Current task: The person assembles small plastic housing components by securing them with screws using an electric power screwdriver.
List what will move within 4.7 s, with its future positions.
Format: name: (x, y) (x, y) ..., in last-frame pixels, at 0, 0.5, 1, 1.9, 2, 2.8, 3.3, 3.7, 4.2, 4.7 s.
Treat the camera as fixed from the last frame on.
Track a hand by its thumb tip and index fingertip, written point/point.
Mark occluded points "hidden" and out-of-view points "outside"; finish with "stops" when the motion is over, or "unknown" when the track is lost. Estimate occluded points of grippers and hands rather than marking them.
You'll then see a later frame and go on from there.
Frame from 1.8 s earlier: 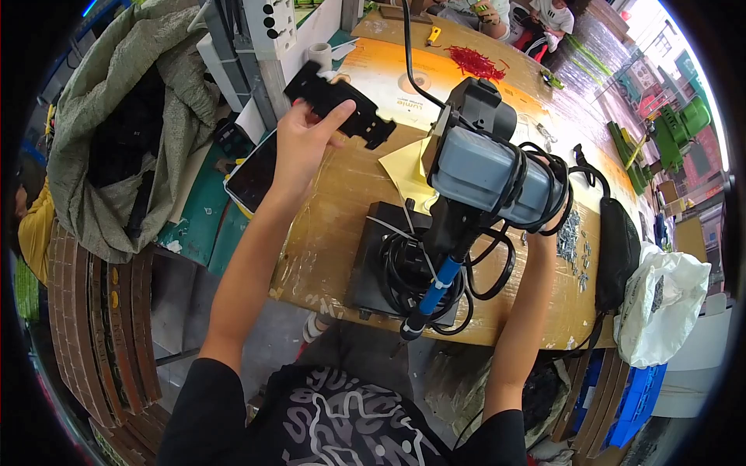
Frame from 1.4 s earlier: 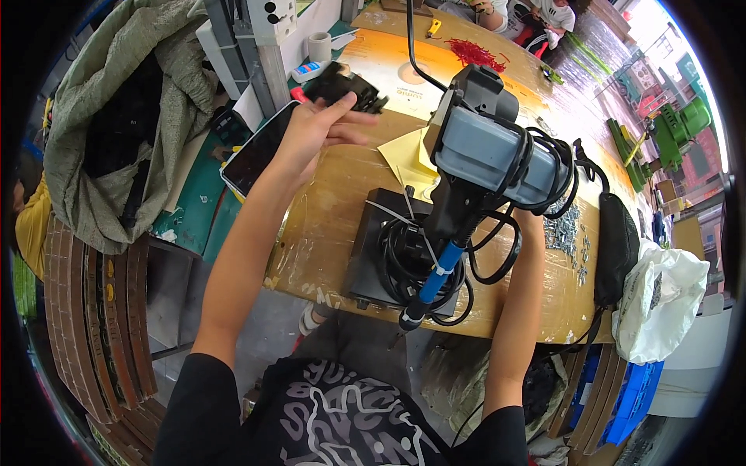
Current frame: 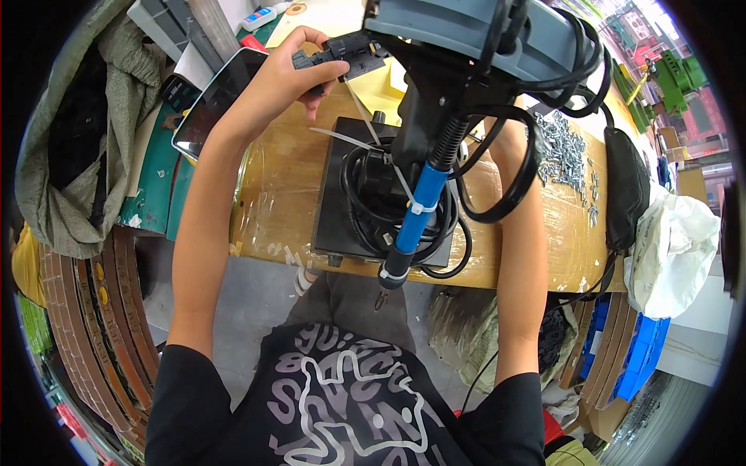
black plastic housing: (340, 58) hidden hidden hidden hidden hidden hidden (560, 67) (336, 429) (330, 414)
left hand: (345, 70)/(330, 60) (343, 79)/(341, 86) (338, 91)/(335, 98) (339, 103)/(333, 109) (336, 105)/(331, 107) (357, 99)/(344, 100) (356, 96)/(357, 88) (328, 56)/(336, 38) (339, 390)/(365, 388) (358, 404)/(375, 389)
right hand: (462, 82)/(464, 73) (464, 75)/(460, 66) (459, 77)/(454, 68) (455, 76)/(457, 74) (454, 74)/(457, 74) (459, 74)/(463, 71) (464, 74)/(464, 68) (598, 112)/(598, 107) (394, 429)/(395, 425) (380, 388)/(373, 387)

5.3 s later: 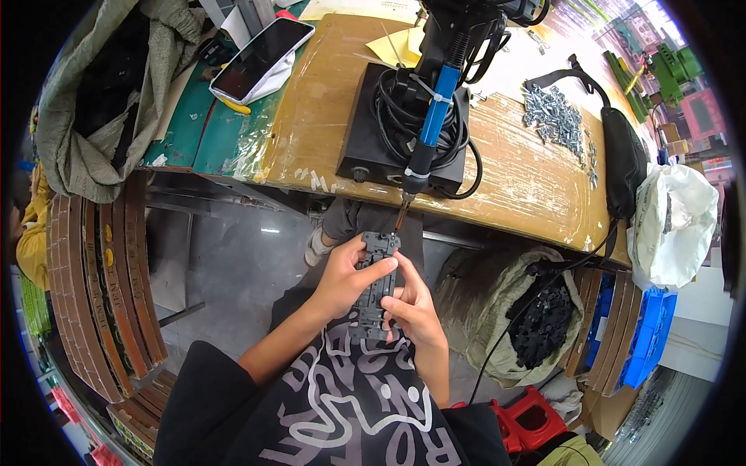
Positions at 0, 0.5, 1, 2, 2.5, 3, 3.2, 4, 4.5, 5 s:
black plastic housing: (375, 287) (376, 284) (374, 286) (372, 293) (372, 288) (373, 285) (374, 285) (356, 279) (350, 274) (366, 281)
left hand: (393, 264)/(391, 252) (393, 263)/(393, 248) (390, 264)/(391, 248) (386, 268)/(388, 252) (382, 262)/(385, 249) (383, 255)/(385, 245) (383, 254)/(386, 245) (376, 245)/(390, 244) (374, 241)/(392, 249) (378, 255)/(385, 243)
right hand: (381, 300)/(389, 253) (381, 296)/(392, 253) (378, 298)/(390, 254) (382, 301)/(388, 264) (381, 291)/(387, 262) (386, 288)/(389, 257) (386, 289)/(390, 258) (374, 319)/(387, 256) (375, 317)/(382, 256) (379, 305)/(388, 258)

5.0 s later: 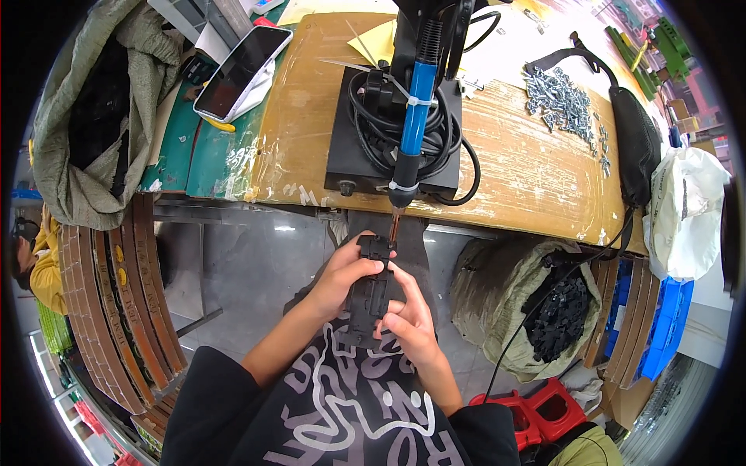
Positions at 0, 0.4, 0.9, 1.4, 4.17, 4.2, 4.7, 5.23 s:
black plastic housing: (368, 291) (378, 293) (394, 295) (391, 299) hidden hidden hidden hidden
left hand: (379, 264)/(386, 251) (387, 269)/(390, 255) (401, 276)/(404, 259) (400, 279)/(402, 261) (403, 270)/(404, 278) (404, 270)/(404, 278) (390, 262)/(393, 269) (345, 242)/(347, 237)
right hand: (382, 316)/(391, 265) (386, 311)/(394, 265) (401, 315)/(408, 266) (406, 318)/(408, 268) (551, 327)/(552, 344) (548, 328)/(551, 342) (536, 335)/(559, 341) (498, 281)/(523, 273)

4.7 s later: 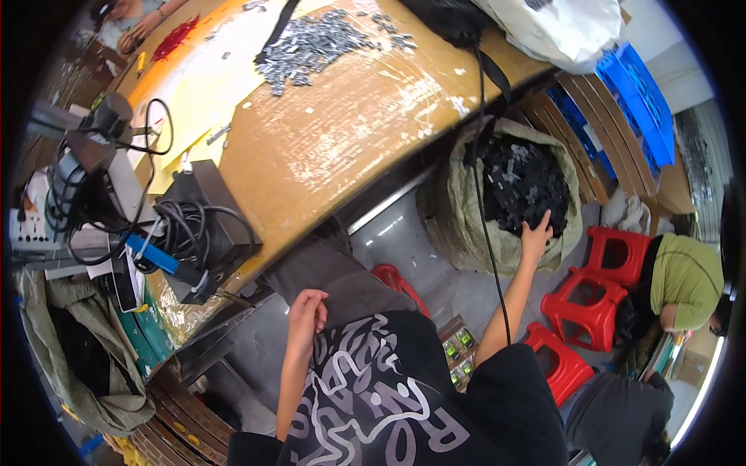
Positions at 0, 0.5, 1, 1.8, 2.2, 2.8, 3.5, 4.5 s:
black plastic housing: hidden hidden hidden (120, 352) (90, 341) (106, 229) (123, 232) (230, 349)
left hand: (316, 295)/(325, 297) (274, 309)/(275, 303) (173, 372)/(164, 368) (130, 355)/(116, 356) (91, 333)/(87, 331) (109, 228)/(104, 226) (99, 226)/(112, 208) (256, 359)/(232, 322)
right hand: (526, 224)/(552, 211) (409, 235)/(423, 208) (280, 94)/(275, 86) (273, 91)/(272, 90) (261, 101)/(261, 95) (267, 95)/(269, 92) (236, 72)/(243, 65) (224, 331)/(208, 321)

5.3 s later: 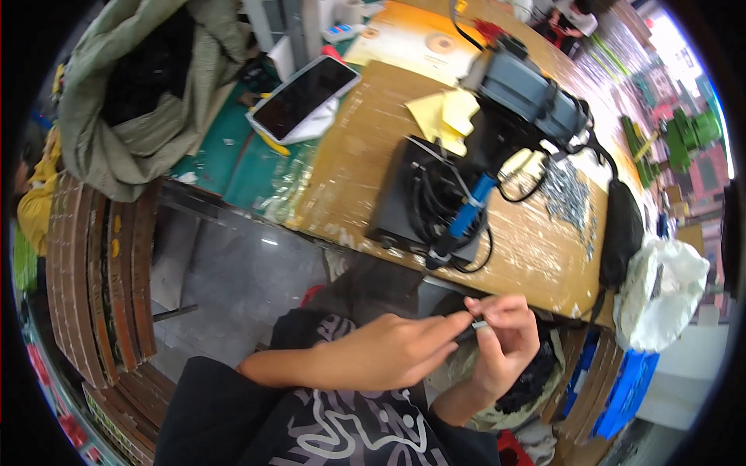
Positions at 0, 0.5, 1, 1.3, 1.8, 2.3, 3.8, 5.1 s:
black plastic housing: (457, 334) (461, 350) (432, 346) (413, 339) (413, 328) hidden (358, 376) (391, 332)
small silver metal pin: (479, 324) (480, 340) (456, 332) (431, 331) hidden hidden hidden hidden
left hand: (449, 354)/(466, 317) (449, 368)/(468, 336) (436, 357)/(444, 330) (425, 347)/(422, 339) (412, 341)/(410, 331) (408, 344)/(408, 331) (373, 365)/(400, 357) (408, 320)/(409, 299)
right hand: (477, 331)/(491, 320) (475, 345)/(486, 325) (455, 336)/(458, 321) (432, 336)/(432, 321) (420, 330)/(417, 320) (416, 331)/(413, 321) (396, 362)/(399, 352) (414, 325)/(418, 290)

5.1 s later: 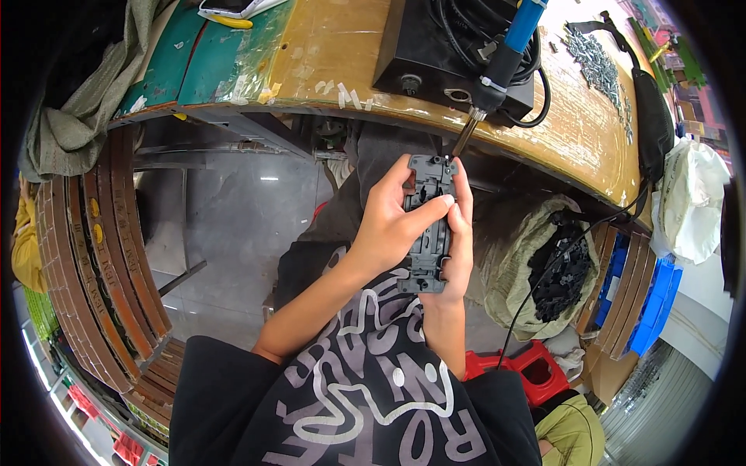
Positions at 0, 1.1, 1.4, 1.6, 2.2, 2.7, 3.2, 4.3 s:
black plastic housing: (427, 224) (427, 222) (428, 218) (427, 220) (427, 222) (425, 224) (424, 228) (550, 264)
left hand: (448, 203)/(444, 173) (444, 200)/(441, 167) (447, 196)/(443, 163) (446, 197)/(442, 163) (445, 199)/(443, 164) (445, 204)/(439, 169) (441, 210)/(430, 184) (419, 185)/(417, 187)

